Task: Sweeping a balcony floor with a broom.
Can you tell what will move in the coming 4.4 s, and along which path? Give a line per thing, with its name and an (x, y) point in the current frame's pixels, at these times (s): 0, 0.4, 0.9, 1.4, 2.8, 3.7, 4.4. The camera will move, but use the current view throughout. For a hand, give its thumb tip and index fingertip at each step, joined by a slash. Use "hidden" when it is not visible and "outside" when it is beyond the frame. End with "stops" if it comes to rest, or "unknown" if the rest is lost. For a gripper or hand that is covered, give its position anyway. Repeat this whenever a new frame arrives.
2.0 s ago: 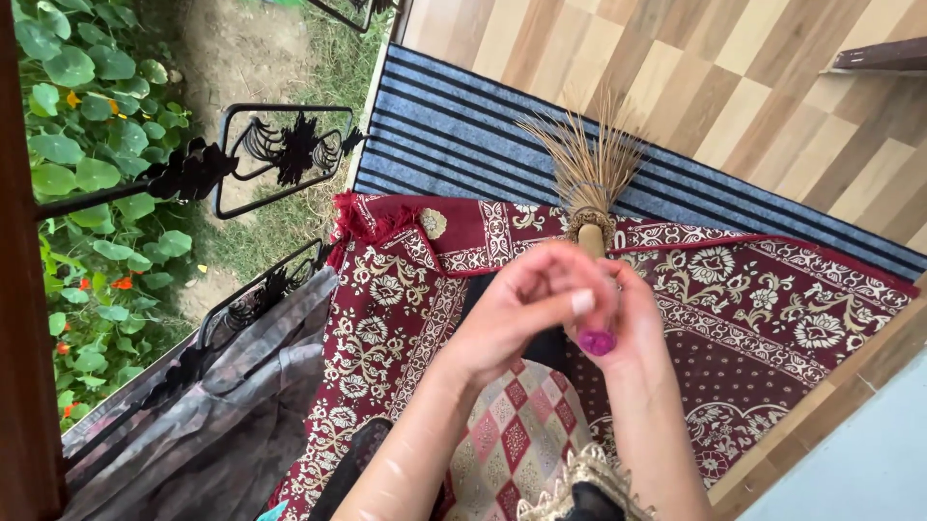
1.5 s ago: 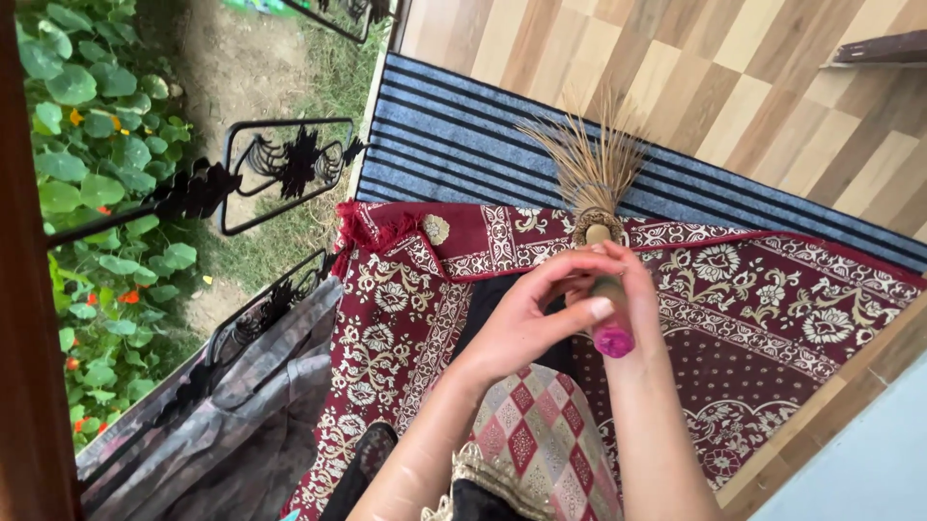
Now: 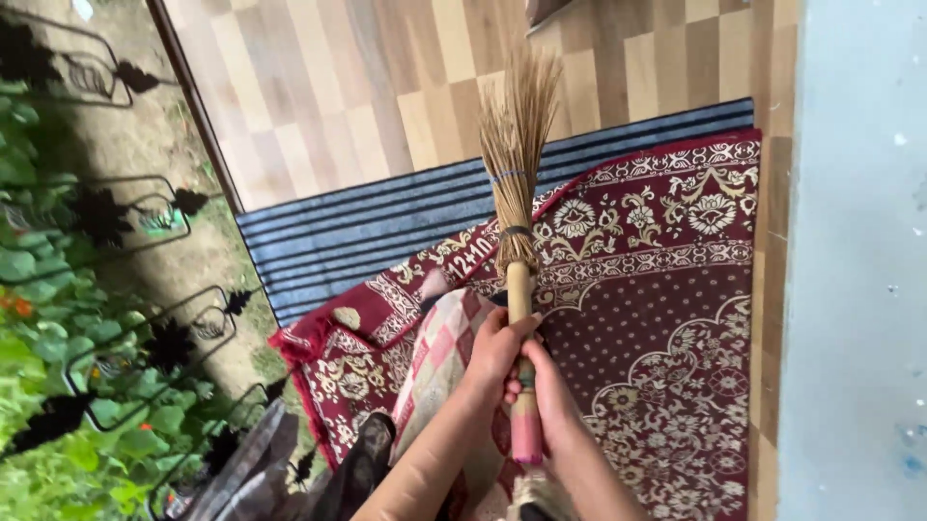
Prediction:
straw broom with pink-tipped handle: (516, 253) (528, 192) (512, 133) (550, 163) (651, 231) (624, 237) (711, 184)
left hand: (532, 314)/(525, 319) (528, 247)/(522, 258) (494, 186)/(482, 200) (517, 209)/(508, 218) (646, 295)/(643, 308) (605, 275)/(602, 293) (688, 267)/(679, 270)
right hand: (528, 341)/(519, 365) (516, 271)/(501, 292) (472, 203)/(450, 219) (494, 235)/(467, 245) (632, 326)/(602, 327) (612, 297)/(592, 297) (708, 276)/(678, 276)

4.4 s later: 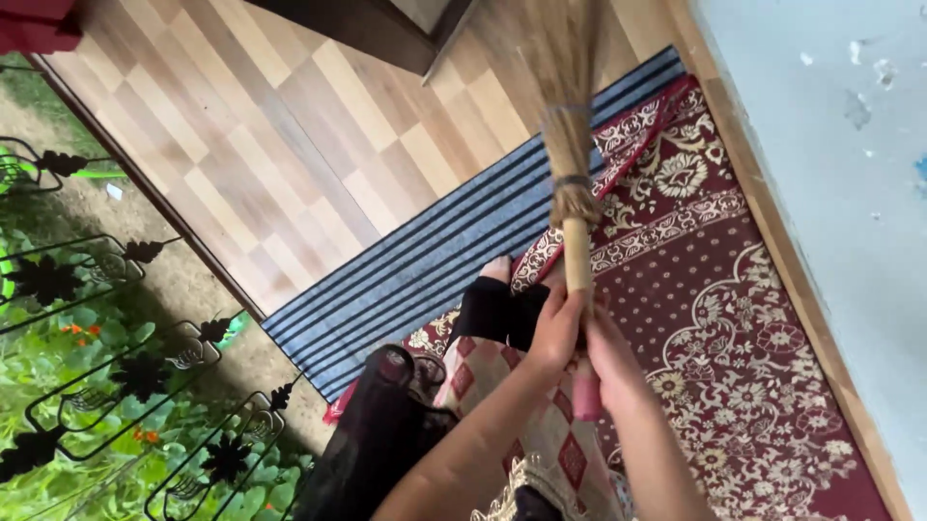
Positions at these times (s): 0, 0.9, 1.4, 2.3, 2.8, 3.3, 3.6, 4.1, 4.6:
straw broom with pink-tipped handle: (574, 203) (550, 149) (564, 138) outside (363, 68) (417, 160) (279, 94) (479, 34) outside
left hand: (578, 293)/(584, 290) (532, 259)/(541, 264) (462, 178)/(486, 170) outside (391, 198)/(428, 201) (339, 249)/(361, 250) (326, 217)/(355, 211) (398, 130)/(416, 128) outside/(498, 1)
right hand: (589, 303)/(570, 305) (584, 223)/(577, 232) (607, 214)/(605, 222) (561, 38)/(542, 68) (415, 145)/(415, 163) (423, 231)/(426, 251) (335, 154)/(342, 180) (480, 97)/(482, 129) outside

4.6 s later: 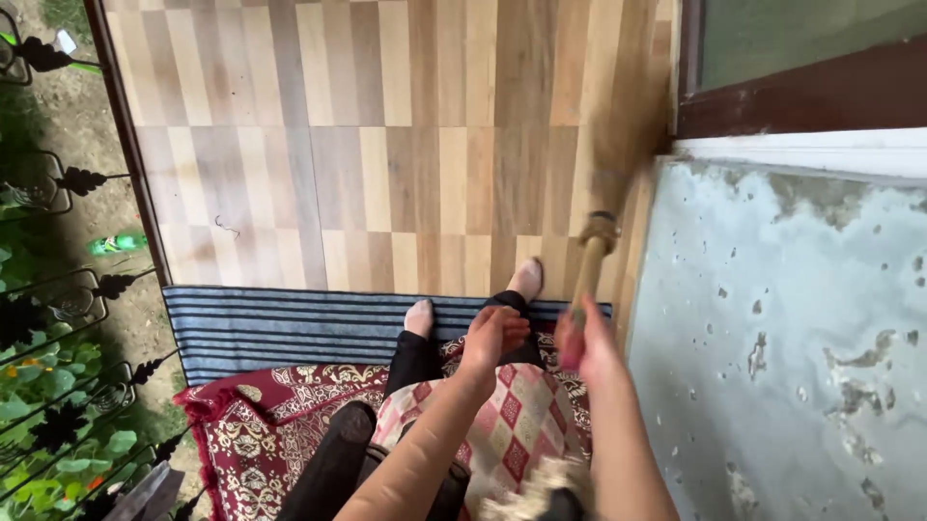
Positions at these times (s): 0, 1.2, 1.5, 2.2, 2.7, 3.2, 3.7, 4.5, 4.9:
straw broom with pink-tipped handle: (600, 232) (548, 50) (553, 63) outside outside outside outside outside outside
left hand: (506, 310)/(514, 315) (477, 178)/(488, 182) (441, 135)/(452, 141) outside outside outside outside outside outside
right hand: (584, 292)/(567, 314) (601, 148)/(579, 172) (546, 134)/(534, 160) outside outside outside outside outside outside

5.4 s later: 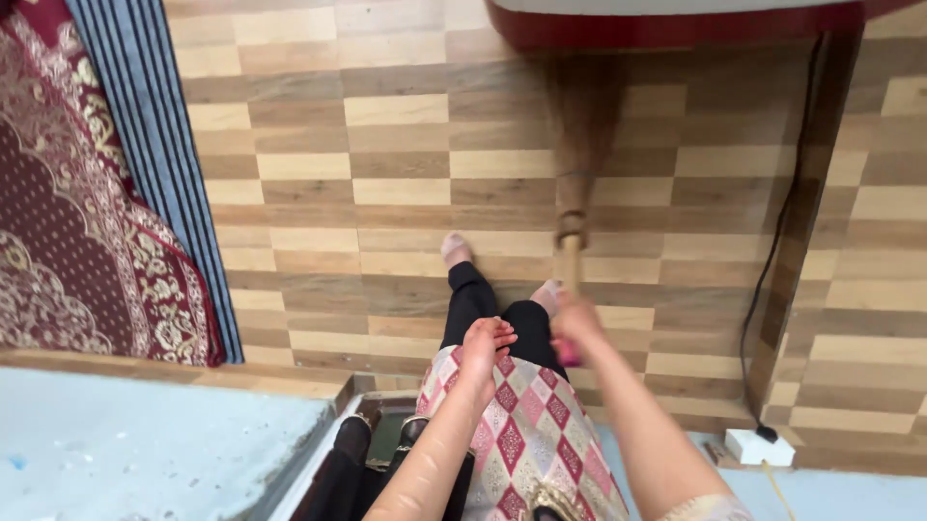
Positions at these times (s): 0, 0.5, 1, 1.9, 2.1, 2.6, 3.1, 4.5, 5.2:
straw broom with pink-tipped handle: (572, 232) (487, 282) (376, 114) outside (357, 13) (384, 250) outside (338, 252) (183, 147)
left hand: (498, 319)/(504, 325) (464, 313)/(486, 346) (320, 221)/(347, 216) (317, 232)/(332, 229) (347, 211)/(364, 207) (454, 243)/(472, 244) (455, 11)/(472, 22) (391, 234)/(406, 241) (238, 162)/(254, 170)
right hand: (562, 287)/(561, 306) (477, 340)/(467, 353) (385, 144)/(363, 166) (385, 50)/(370, 85) (399, 58)/(386, 83) (459, 287)/(458, 285) (422, 60)/(437, 53) (393, 259)/(400, 261) (237, 202)/(251, 204)

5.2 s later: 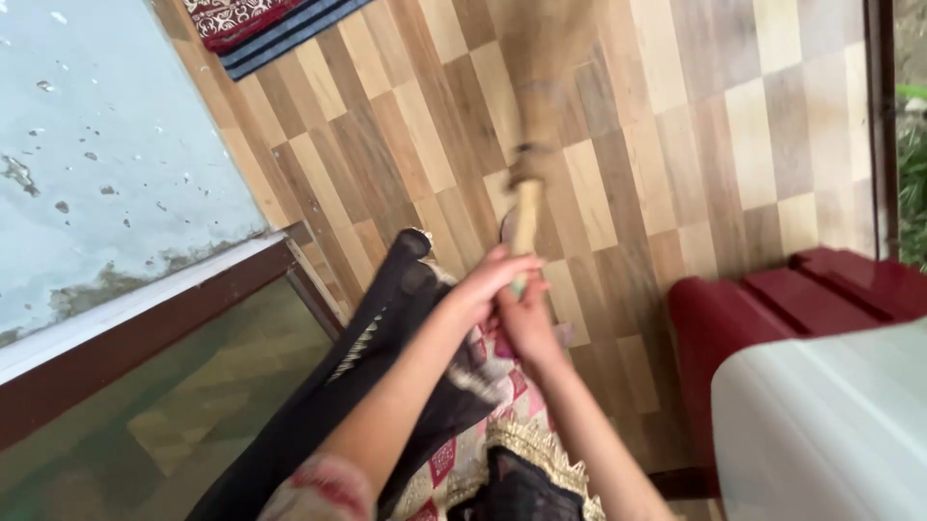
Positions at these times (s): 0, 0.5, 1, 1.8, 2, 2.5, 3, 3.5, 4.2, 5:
straw broom with pink-tipped handle: (529, 168) (589, 171) (532, 95) outside outside outside (496, 46) outside (752, 27) (914, 5)
left hand: (538, 261)/(530, 256) (613, 240)/(610, 245) (580, 169)/(571, 178) (874, 131)/(855, 138) (878, 133)/(861, 127) (720, 96)/(703, 100) (554, 113)/(558, 126) outside (809, 141)/(805, 144) (812, 134)/(793, 122)
right hand: (501, 286)/(502, 291) (587, 245)/(582, 262) (580, 168)/(579, 178) (852, 120)/(850, 126) (840, 132)/(838, 133) (731, 44)/(719, 58) (552, 77)/(547, 84) outside (840, 135)/(817, 153) (857, 96)/(836, 98)

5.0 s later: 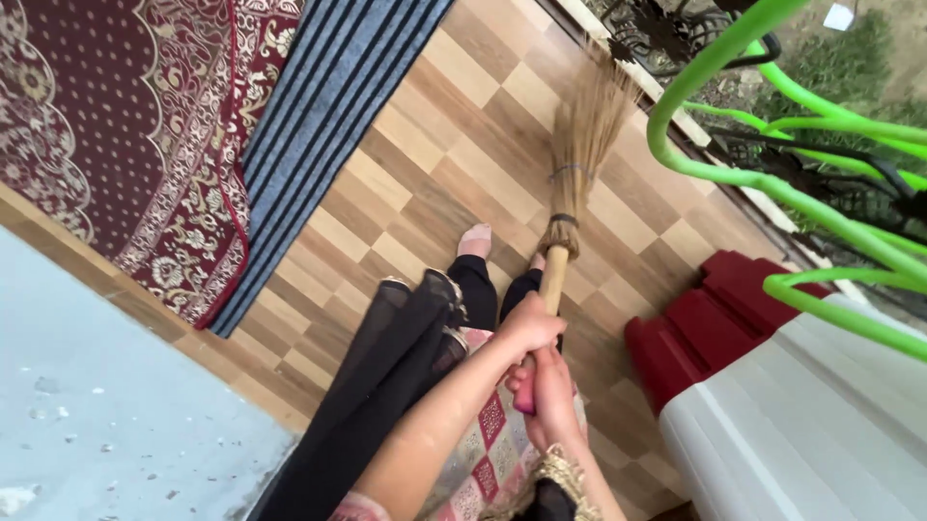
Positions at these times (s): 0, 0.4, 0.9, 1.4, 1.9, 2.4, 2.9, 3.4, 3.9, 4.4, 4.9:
straw broom with pink-tipped handle: (561, 237) (539, 181) (494, 229) (495, 239) (501, 233) (511, 207) (488, 253) (615, 306) (549, 296) (577, 318) (626, 271)
left hand: (557, 323)/(544, 316) (537, 260)/(533, 266) (490, 311)/(481, 304) (493, 324)/(487, 317) (485, 317)/(478, 310) (508, 275)/(503, 282) (505, 331)/(496, 334) (586, 403)/(584, 387) (585, 366)/(569, 362) (565, 388)/(557, 390) (598, 333)/(593, 340)
right hand: (539, 336)/(527, 343) (519, 270)/(507, 282) (466, 327)/(463, 323) (463, 346)/(465, 339) (459, 340)/(456, 332) (488, 284)/(476, 297) (485, 361)/(476, 376) (557, 422)/(568, 408) (586, 398)/(573, 392) (545, 419)/(536, 412) (591, 356)/(579, 357)

